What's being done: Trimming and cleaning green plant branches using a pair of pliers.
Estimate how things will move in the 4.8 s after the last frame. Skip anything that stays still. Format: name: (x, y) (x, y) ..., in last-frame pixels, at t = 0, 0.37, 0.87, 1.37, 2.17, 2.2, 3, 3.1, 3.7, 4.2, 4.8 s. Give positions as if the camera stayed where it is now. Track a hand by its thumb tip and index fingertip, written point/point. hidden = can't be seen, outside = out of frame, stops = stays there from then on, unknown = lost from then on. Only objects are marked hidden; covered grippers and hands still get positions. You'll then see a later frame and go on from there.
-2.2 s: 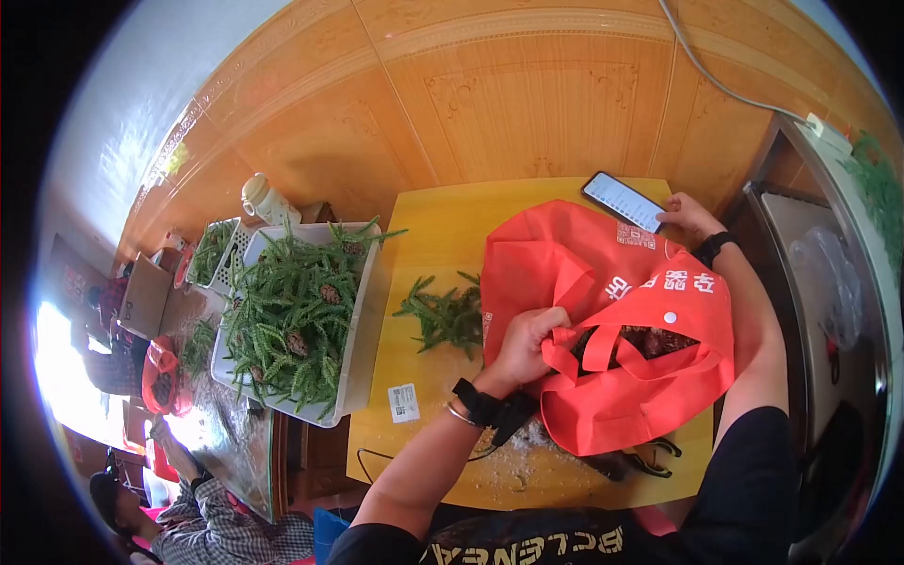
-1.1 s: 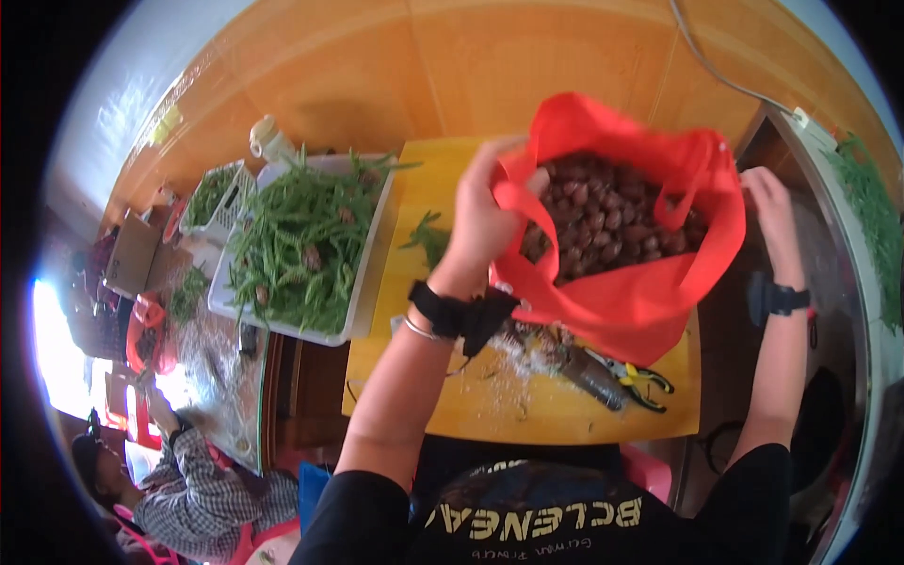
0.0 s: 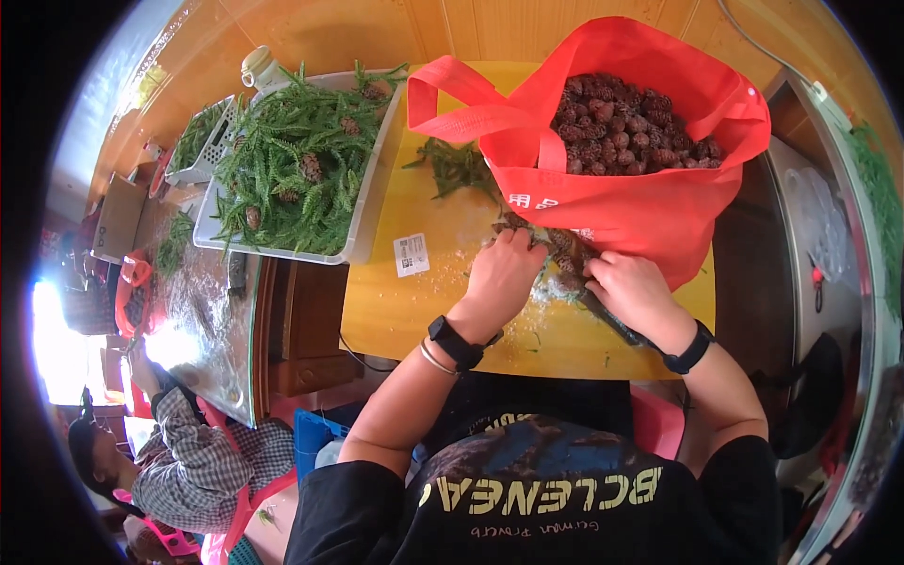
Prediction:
small wired pine cone: hidden (529, 265) (554, 196) (510, 240) (512, 268) (514, 266) (528, 274) (527, 273) (536, 281) (546, 288) (534, 289)
left hand: (525, 266)/(530, 260) (528, 269)/(527, 253) (559, 209)/(554, 192) (510, 256)/(504, 235) (495, 271)/(495, 254) (496, 272)/(494, 255) (526, 296)/(525, 249) (528, 293)/(523, 248) (539, 306)/(522, 259) (548, 313)/(532, 271) (512, 284)/(520, 271)
right hand: (597, 289)/(597, 277) (595, 290)/(596, 281) (594, 284)/(593, 277) (591, 277)/(595, 273) (600, 249)/(590, 243) (603, 237)/(592, 234) (599, 279)/(577, 247) (600, 277)/(577, 251) (578, 292)/(566, 281) (574, 287)/(579, 278) (577, 292)/(577, 286)

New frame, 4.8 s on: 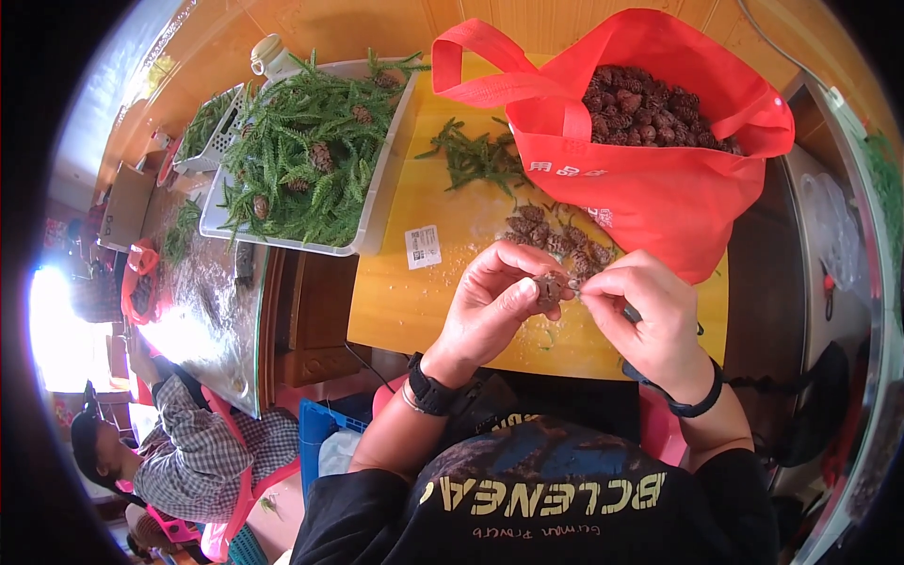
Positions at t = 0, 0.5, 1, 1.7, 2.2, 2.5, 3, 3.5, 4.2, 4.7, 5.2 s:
yellow and black pliers: hidden hidden hidden hidden hidden hidden hidden hidden (661, 307) (663, 309) (690, 285)
small wired pine cone: (551, 288) (550, 302) (553, 337) (564, 315) (563, 306) (568, 311) (575, 317) (573, 317) (558, 302) (555, 296) (564, 309)
left hand: (528, 282)/(537, 268) (528, 295)/(544, 280) (555, 324)/(557, 320) (564, 322)/(566, 305) (555, 305)/(562, 290) (555, 313)/(567, 296) (562, 318)/(576, 303) (560, 316)/(573, 302) (545, 303)/(553, 287) (544, 297)/(551, 278) (555, 311)/(559, 291)
right hand: (594, 293)/(596, 287) (591, 291)/(594, 284) (593, 319)/(558, 300) (610, 311)/(586, 283) (601, 297)/(599, 276) (596, 298)/(587, 284) (592, 293)/(594, 293) (600, 306)/(594, 292) (676, 312)/(668, 274) (681, 337)/(674, 288) (687, 332)/(697, 326)

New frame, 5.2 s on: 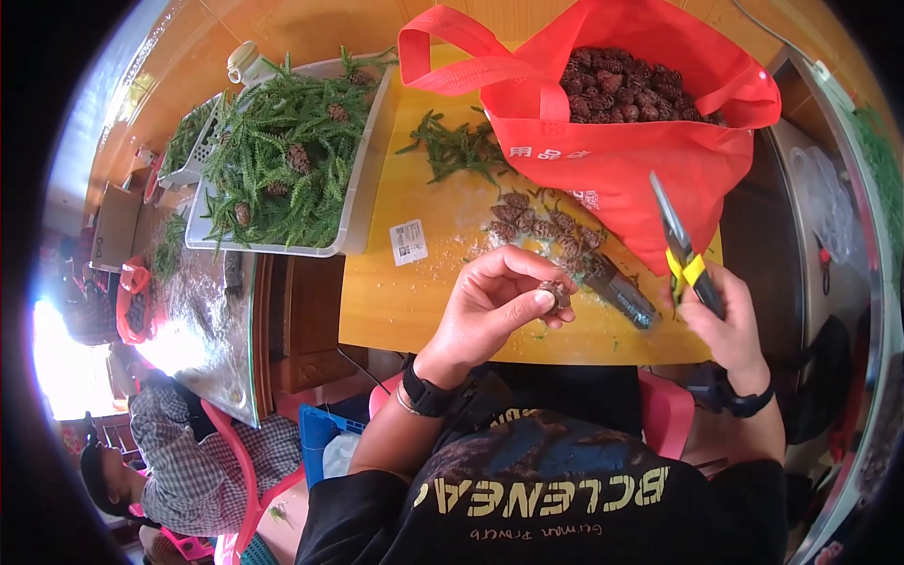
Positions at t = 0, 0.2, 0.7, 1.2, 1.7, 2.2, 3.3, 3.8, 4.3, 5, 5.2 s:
yellow and black pliers: (684, 263) (649, 215) (614, 199) (618, 207) (622, 217) (630, 244) (627, 291) (627, 289) stops
small wired pine cone: (554, 295) (562, 303) (564, 308) (560, 308) (560, 303) (564, 295) (527, 274) (528, 277) (529, 263) (529, 256) (525, 254)
left hand: (544, 298)/(547, 277) (553, 303)/(556, 282) (553, 312)/(560, 291) (549, 311)/(555, 291) (555, 307)/(555, 289) (557, 297)/(550, 283) (523, 281)/(509, 262) (527, 283)/(513, 265) (532, 278)/(519, 257) (526, 269)/(517, 248) (515, 260)/(509, 232)
right hand: (683, 311)/(693, 304) (625, 281)/(626, 256) (582, 291)/(585, 248) (581, 302)/(599, 266) (576, 291)/(597, 265) (590, 295)/(611, 274) (637, 337)/(653, 308) (639, 328)/(657, 313) (629, 324)/(652, 305) stops

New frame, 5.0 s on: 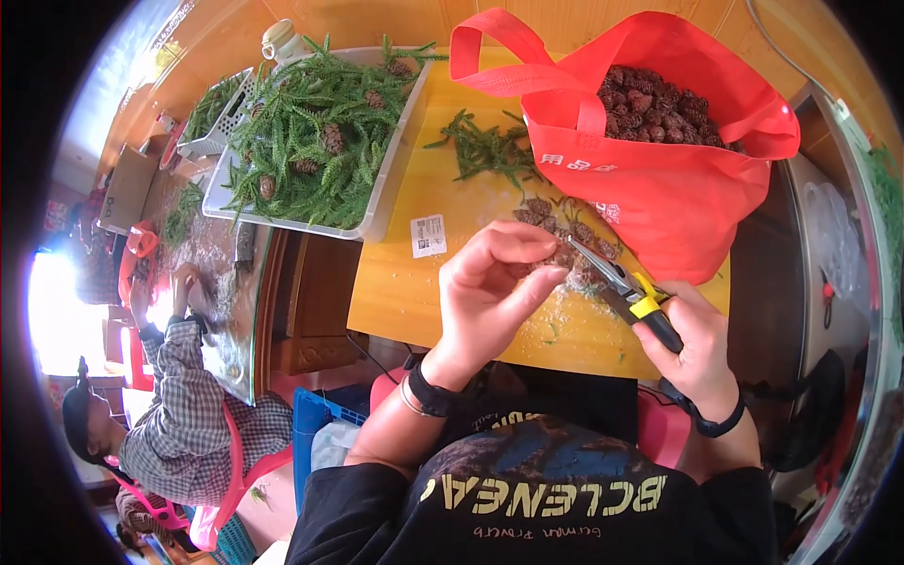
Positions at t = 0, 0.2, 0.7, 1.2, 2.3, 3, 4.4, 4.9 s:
yellow and black pliers: (638, 295) (638, 296) (638, 301) (640, 300) (641, 291) (659, 292) (673, 289) (673, 289)
small wired pine cone: (555, 258) (552, 256) (557, 261) (554, 262) (547, 244) (550, 270) (580, 280) (580, 289)
left hand: (551, 270)/(544, 250) (544, 260)/(539, 233) (552, 276)/(546, 247) (553, 268)/(550, 246) (550, 264)/(542, 240) (552, 285)/(541, 266) (505, 175)/(505, 151) (478, 127)/(468, 127)
right hand: (638, 328)/(663, 323) (635, 329)/(662, 324) (637, 336)/(656, 328) (638, 333)/(663, 331) (643, 341)/(656, 331) (673, 331)/(682, 316) (596, 278)/(577, 271) (591, 290)/(575, 283)

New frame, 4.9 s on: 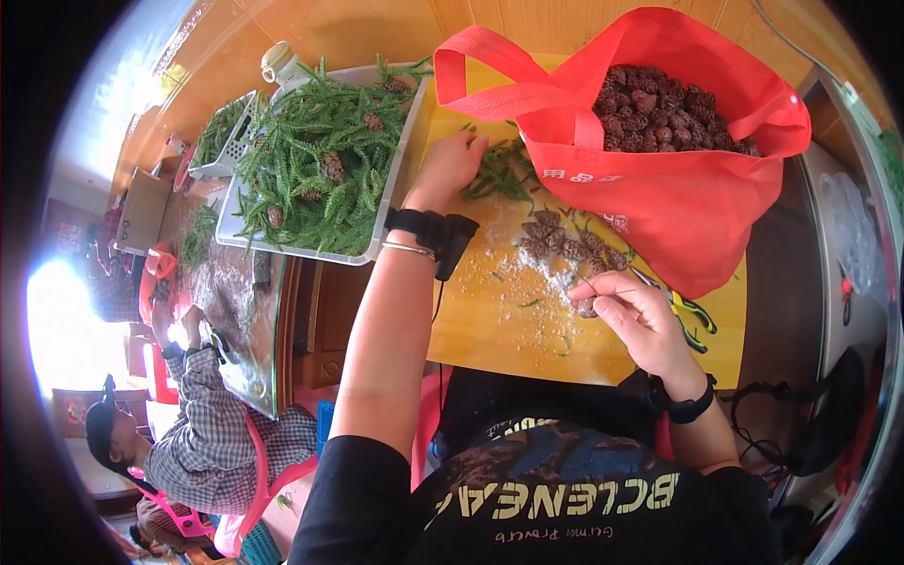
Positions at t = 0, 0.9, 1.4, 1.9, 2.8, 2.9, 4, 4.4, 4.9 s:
small wired pine cone: (588, 304) (610, 297) (607, 287) (628, 281) (617, 290) (618, 291) (642, 299) (622, 302) (616, 311)
green fir sprig: (492, 169) (495, 233) (543, 318) (555, 302) (582, 345) (583, 349) (594, 332) (583, 348) (567, 335)
green fir sprig: hidden (492, 257) (482, 222) stops
left hand: (482, 138)/(473, 138) (466, 251)/(414, 192) (537, 329)/(510, 224) (552, 325)/(538, 253) (564, 344)/(588, 302) (565, 345)/(590, 307) (573, 340)/(572, 324) (569, 344)/(574, 333) (538, 329)/(543, 314)
right hand: (599, 304)/(583, 297) (615, 279)/(597, 286) (570, 300)/(592, 283) (590, 280)/(620, 283) (587, 298)/(620, 294) (585, 302)/(618, 296) (623, 311)/(654, 298) (591, 324)/(613, 307) (610, 325)/(608, 299)

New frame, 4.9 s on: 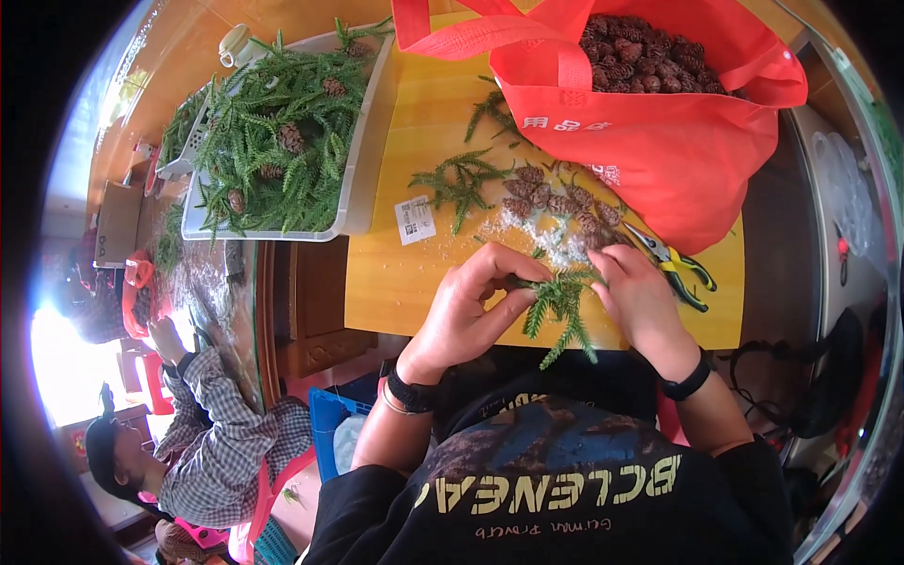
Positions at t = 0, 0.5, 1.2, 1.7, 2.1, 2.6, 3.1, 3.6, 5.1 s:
yellow and black pliers: (668, 261) (665, 256) (678, 259) (650, 291) (619, 292) (603, 286) (595, 284) (593, 281) (711, 282)
green fir sprig: (562, 302) (558, 285) (555, 276) (552, 257) (559, 275) (560, 287) (560, 291) (558, 287) (574, 208)
left hand: (525, 296)/(530, 279) (526, 287)/(529, 265) (511, 285)/(516, 269) (508, 273)/(511, 258) (533, 274)/(526, 262) (538, 282)/(535, 267) (537, 282)/(533, 269) (534, 280)/(529, 267) (561, 298)/(567, 228)
right hand: (601, 286)/(598, 258) (666, 304)/(673, 246) (702, 300)/(694, 250) (673, 339)/(667, 328) (641, 353)/(641, 327) (629, 351)/(619, 303) (615, 340)/(613, 320) (608, 329)/(621, 312) (596, 248)/(604, 234)

